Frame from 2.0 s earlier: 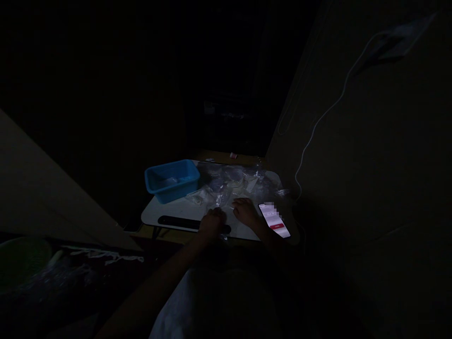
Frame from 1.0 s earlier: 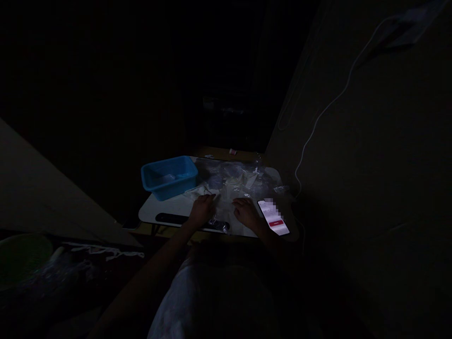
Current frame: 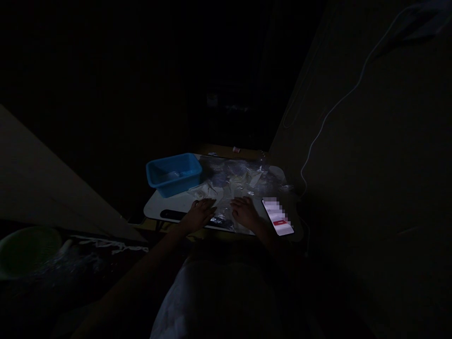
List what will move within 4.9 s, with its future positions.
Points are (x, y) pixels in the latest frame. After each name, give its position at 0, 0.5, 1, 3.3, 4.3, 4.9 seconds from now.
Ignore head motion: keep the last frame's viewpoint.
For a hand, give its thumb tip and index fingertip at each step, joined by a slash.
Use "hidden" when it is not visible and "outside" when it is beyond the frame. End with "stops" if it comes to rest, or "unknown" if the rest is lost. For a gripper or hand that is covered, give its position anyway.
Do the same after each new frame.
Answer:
clear plastic bag: (225, 211) (224, 212) (223, 212) (236, 211) (238, 213) (239, 214)
left hand: (213, 215)/(218, 209) (212, 217)/(216, 211) (212, 218)/(216, 210) (238, 213)/(240, 209) stops
right hand: (233, 210)/(228, 207) (227, 207)/(220, 204) (228, 205)/(220, 202) unknown

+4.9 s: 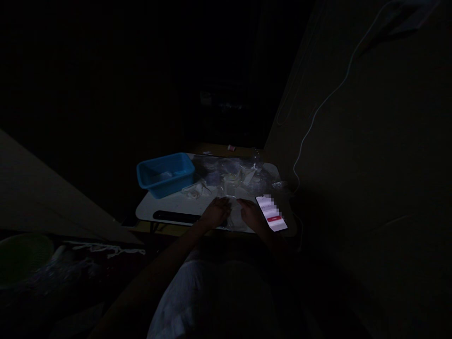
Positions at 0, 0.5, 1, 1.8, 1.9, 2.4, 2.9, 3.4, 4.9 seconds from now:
clear plastic bag: (234, 212) (228, 211) (229, 209) (223, 208) (223, 209) (224, 209) (225, 211) (227, 211) (230, 213)
left hand: (229, 211)/(232, 206) (211, 214)/(219, 211) (213, 209)/(215, 207) (210, 213)/(210, 201) (205, 209)/(207, 201) (216, 208)/(217, 206) (217, 206)/(216, 198) (217, 204)/(216, 197) (217, 208)/(220, 202)
right hand: (243, 210)/(234, 200) (239, 207)/(235, 200) (242, 200)/(241, 203) (234, 212)/(232, 202) (234, 212)/(233, 202) (235, 213)/(233, 203) (235, 214)/(233, 203) (239, 215)/(238, 204) (249, 205)/(246, 197)

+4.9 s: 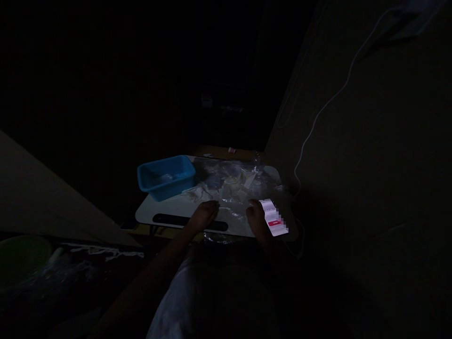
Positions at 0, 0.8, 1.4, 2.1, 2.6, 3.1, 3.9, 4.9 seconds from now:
left hand: (217, 211)/(220, 205) (220, 219)/(223, 207) (220, 218)/(222, 206) (218, 217)/(221, 207) (224, 215)/(233, 205) (225, 220)/(231, 212) (229, 223)/(233, 213) (229, 223)/(233, 213)
right hand: (250, 208)/(247, 200) (247, 204)/(245, 200) (240, 216)/(234, 200) (239, 219)/(229, 209) (236, 221)/(226, 217) (245, 207)/(238, 193) (244, 208)/(240, 197) (248, 212)/(243, 209)

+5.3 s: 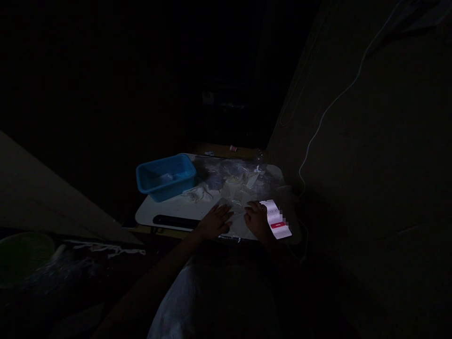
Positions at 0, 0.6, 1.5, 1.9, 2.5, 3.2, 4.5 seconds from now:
right hand: (246, 213)/(242, 210) (245, 215)/(240, 209) (249, 218)/(246, 214) (243, 213)/(240, 207) (242, 213)/(240, 207) (244, 215)/(241, 211) (247, 214)/(242, 199)

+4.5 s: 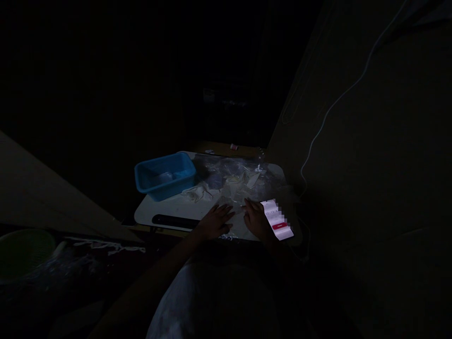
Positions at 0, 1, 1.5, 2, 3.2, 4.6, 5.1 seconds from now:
clear plastic bag: (237, 216) (237, 216) (237, 216) (237, 217) (236, 217) (228, 218) (231, 218)
right hand: (247, 214)/(243, 199) (250, 216)/(244, 204) (249, 218)/(245, 206) (246, 215)/(242, 201) (247, 215)/(242, 201) (245, 220)/(235, 210) (251, 224)/(240, 211)

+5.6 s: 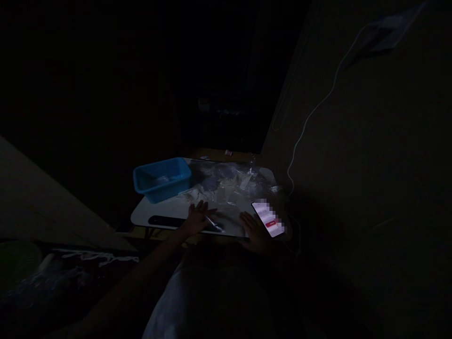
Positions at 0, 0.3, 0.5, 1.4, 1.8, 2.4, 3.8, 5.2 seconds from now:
clear plastic bag: (225, 219) (222, 218) (224, 214) (227, 205) (229, 210) (229, 211) (229, 204) (215, 208)
left hand: (211, 220)/(215, 210) (209, 219)/(214, 215) (211, 221)/(217, 219) (215, 202)/(215, 208) (218, 212)/(216, 213) (215, 218)/(214, 212) unknown
right hand: (242, 240)/(238, 217) (234, 223)/(231, 214) (236, 218)/(232, 217) unknown

